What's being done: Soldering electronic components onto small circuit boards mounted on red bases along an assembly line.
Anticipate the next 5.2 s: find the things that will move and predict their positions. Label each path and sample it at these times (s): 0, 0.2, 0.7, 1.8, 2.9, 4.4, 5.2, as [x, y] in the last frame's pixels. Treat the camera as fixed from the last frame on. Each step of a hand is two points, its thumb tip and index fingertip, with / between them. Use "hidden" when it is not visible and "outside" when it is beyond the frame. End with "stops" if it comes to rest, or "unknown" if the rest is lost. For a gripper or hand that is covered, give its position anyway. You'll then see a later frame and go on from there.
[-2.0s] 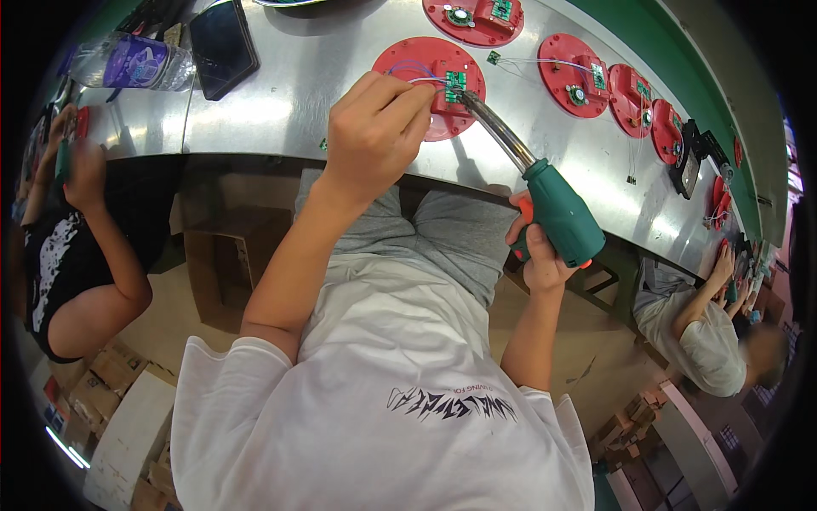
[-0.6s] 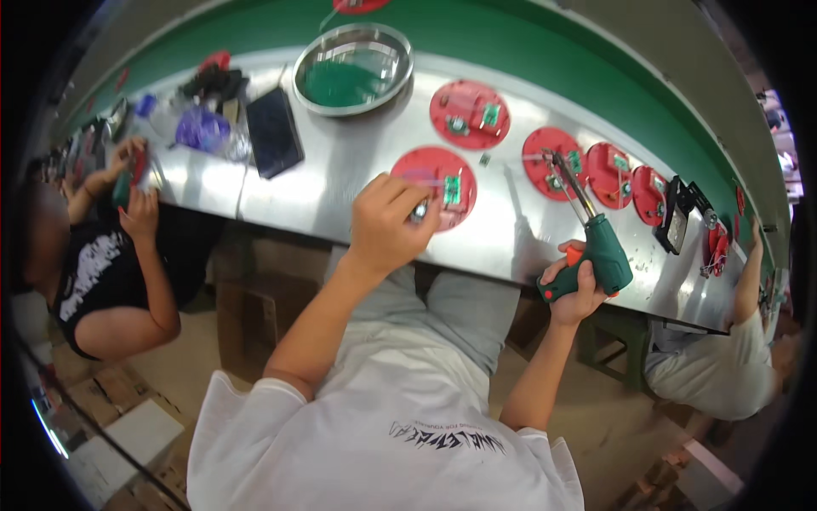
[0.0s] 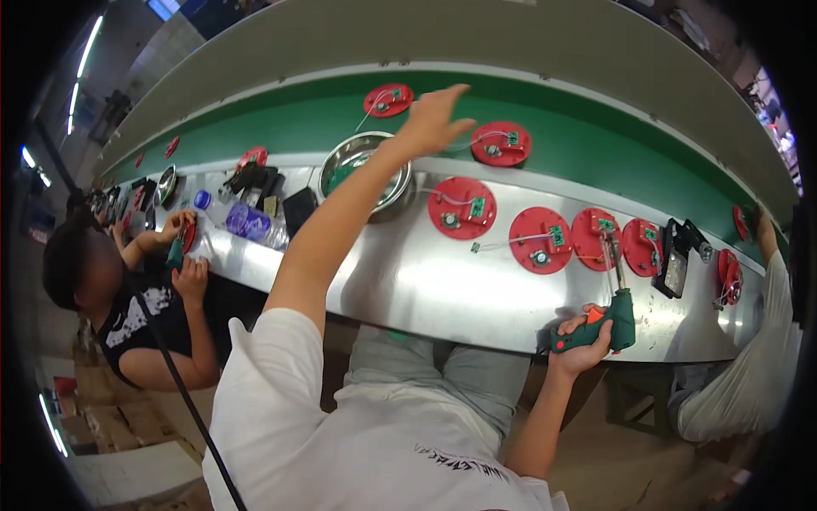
green soldering gun: [619, 319] [620, 325] [610, 322] [618, 320] [622, 312] [534, 361] [566, 358]
red round base with circuit board: [388, 100] [421, 101] [446, 93] [474, 283] [451, 281] stops
short green wire: hidden hidden hidden hidden [367, 146] [460, 290] [462, 284]
left hand: [472, 125]/[465, 88] [427, 105]/[418, 91] [432, 85]/[427, 91] [457, 278]/[460, 266] [357, 147]/[360, 143] [452, 293]/[453, 287] [452, 290]/[456, 287]
right hand: [613, 322]/[596, 308] [612, 328]/[597, 317] [601, 323]/[587, 313] [616, 317]/[594, 306] [618, 313]/[596, 301] [514, 371]/[515, 356] [546, 367]/[552, 338]

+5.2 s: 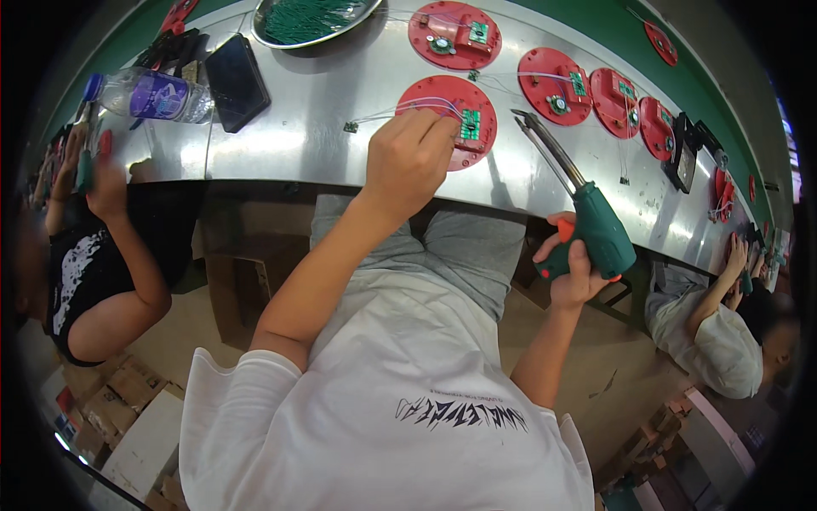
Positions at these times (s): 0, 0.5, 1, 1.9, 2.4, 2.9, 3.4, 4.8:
green soldering gun: [599, 231] [620, 185] [602, 203] [565, 224] [594, 221] [637, 181] [642, 190] [641, 178]
red round base with circuit board: [447, 121] [447, 121] [447, 121] [447, 121] [447, 121] [461, 111] outside outside
red round base with circuit board: hidden hidden hidden hidden hidden outside outside [416, 97]
left hand: [447, 134]/[453, 130] [458, 144]/[454, 131] [418, 133]/[427, 120] [446, 135]/[448, 126] [444, 135]/[446, 126] [461, 143]/[475, 83] outside [402, 39]/[403, 42]
right hand: [577, 240]/[580, 204] [611, 186]/[587, 168] [579, 214]/[583, 173] [539, 239]/[537, 217] [569, 231]/[572, 197] [625, 186]/[606, 169] [638, 189]/[613, 173] [635, 175]/[610, 161]

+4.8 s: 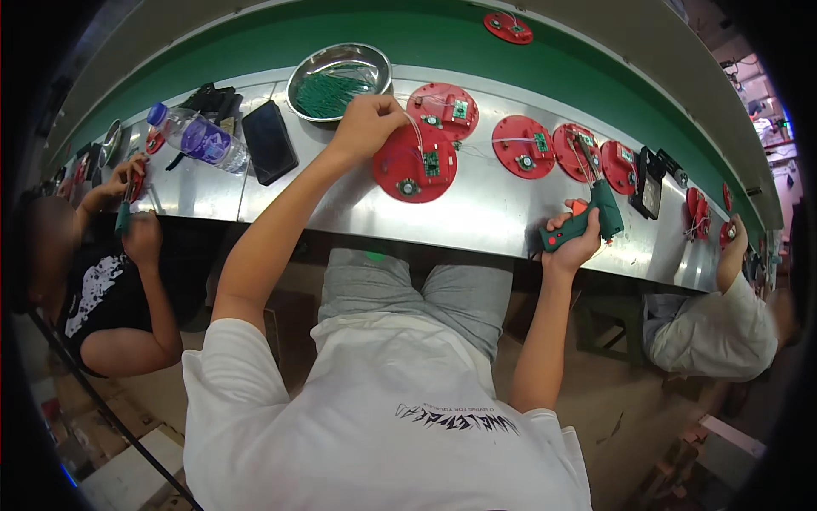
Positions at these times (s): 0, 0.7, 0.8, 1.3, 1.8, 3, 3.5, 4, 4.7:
green soldering gun: [604, 211] [605, 215] [606, 215] [602, 210] [609, 207] [606, 205] [603, 198] [602, 197] [579, 237]
red round base with circuit board: [415, 164] [420, 184] stops
left hand: [404, 116]/[404, 118] [422, 175]/[428, 147] [384, 112]/[384, 99] [342, 66]/[341, 65] [354, 81]/[351, 71] [350, 82]/[351, 77] [347, 84]/[349, 81] [324, 63]/[321, 59] [326, 67]/[330, 63]
right hand: [598, 209]/[575, 202] [601, 218]/[578, 210] [600, 218]/[577, 209] [597, 212]/[572, 203] [607, 203]/[585, 196] [605, 203]/[589, 187] [608, 197]/[584, 190] [601, 200]/[589, 183] [605, 221]/[583, 212]

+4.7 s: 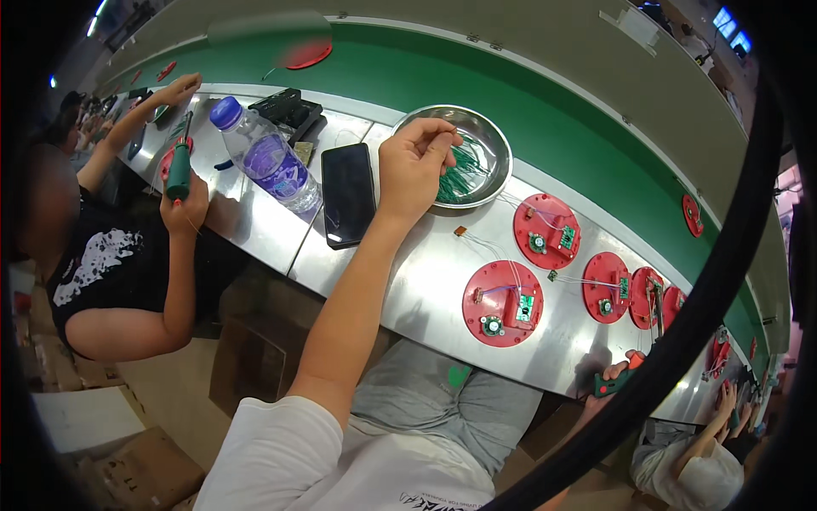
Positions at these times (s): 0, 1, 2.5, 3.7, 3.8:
green soldering gun: [622, 378] [652, 376] [593, 387] [601, 394] [597, 396]
short green wire: [457, 139] [456, 145] [508, 304] [523, 303] [519, 307]
left hand: [450, 135]/[455, 131] [443, 142]/[445, 142] [491, 302]/[494, 300] [498, 310]/[515, 304] [498, 310]/[514, 304]
right hand: [649, 368]/[633, 356] [649, 378]/[634, 364] [569, 406]/[570, 378] [576, 410]/[585, 373] [574, 409]/[583, 373]

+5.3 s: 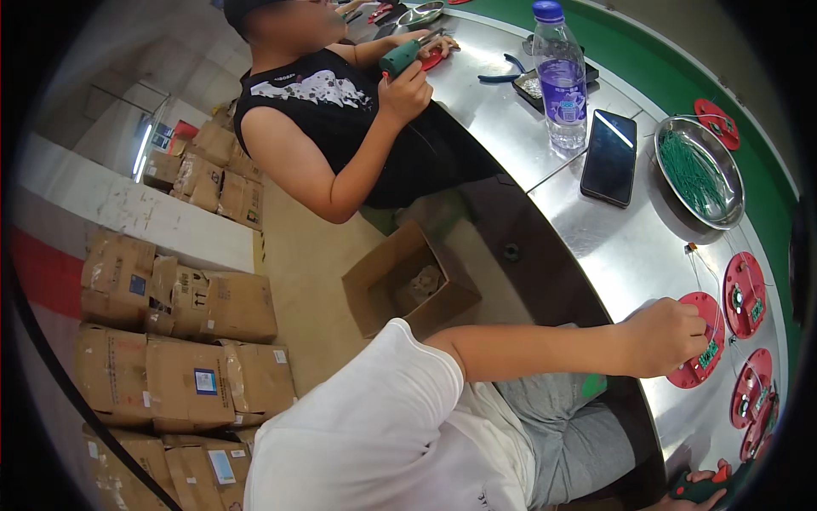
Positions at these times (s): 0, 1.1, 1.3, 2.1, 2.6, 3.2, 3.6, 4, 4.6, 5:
green soldering gun: [709, 489] hidden hidden hidden hidden hidden [703, 485] [696, 478] [705, 473] [711, 478]
red round base with circuit board: [716, 123] [716, 123] [739, 158] [700, 334] stops
short green wire: hidden hidden hidden hidden hidden [748, 190] [711, 343] stops

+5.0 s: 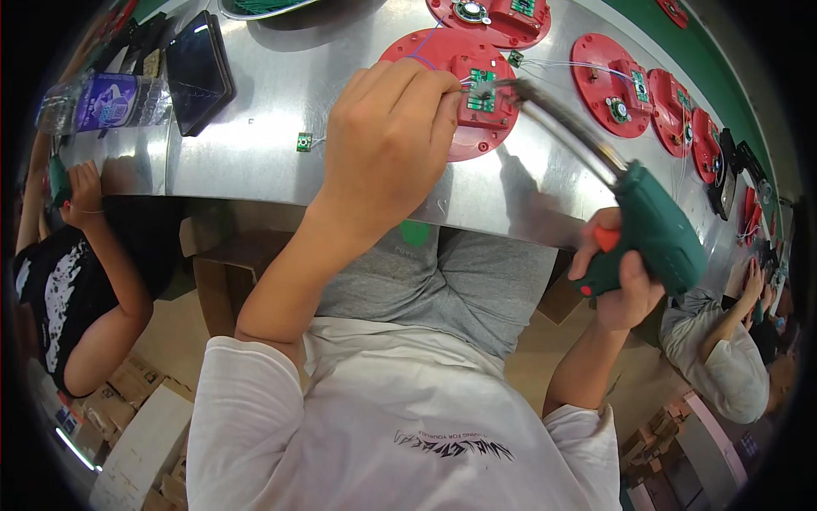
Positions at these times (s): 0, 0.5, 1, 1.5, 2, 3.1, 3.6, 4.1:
green soldering gun: [656, 227] [656, 235] [648, 250] [633, 243] [679, 245] [693, 234] stops
red round base with circuit board: [489, 11] [489, 11] [489, 11] [489, 11] [489, 11] [489, 11] [457, 52] [430, 86]
left hand: [447, 96]/[450, 87] [451, 102]/[451, 95] [448, 102]/[455, 90] [450, 107]/[459, 94] [453, 105]/[460, 92] outside [440, 101]/[468, 30] outside
right hand: [636, 258]/[620, 199] [640, 258]/[627, 195] [619, 278]/[611, 216] [601, 272]/[599, 209] [659, 267]/[652, 202] [684, 240]/[661, 206] stops

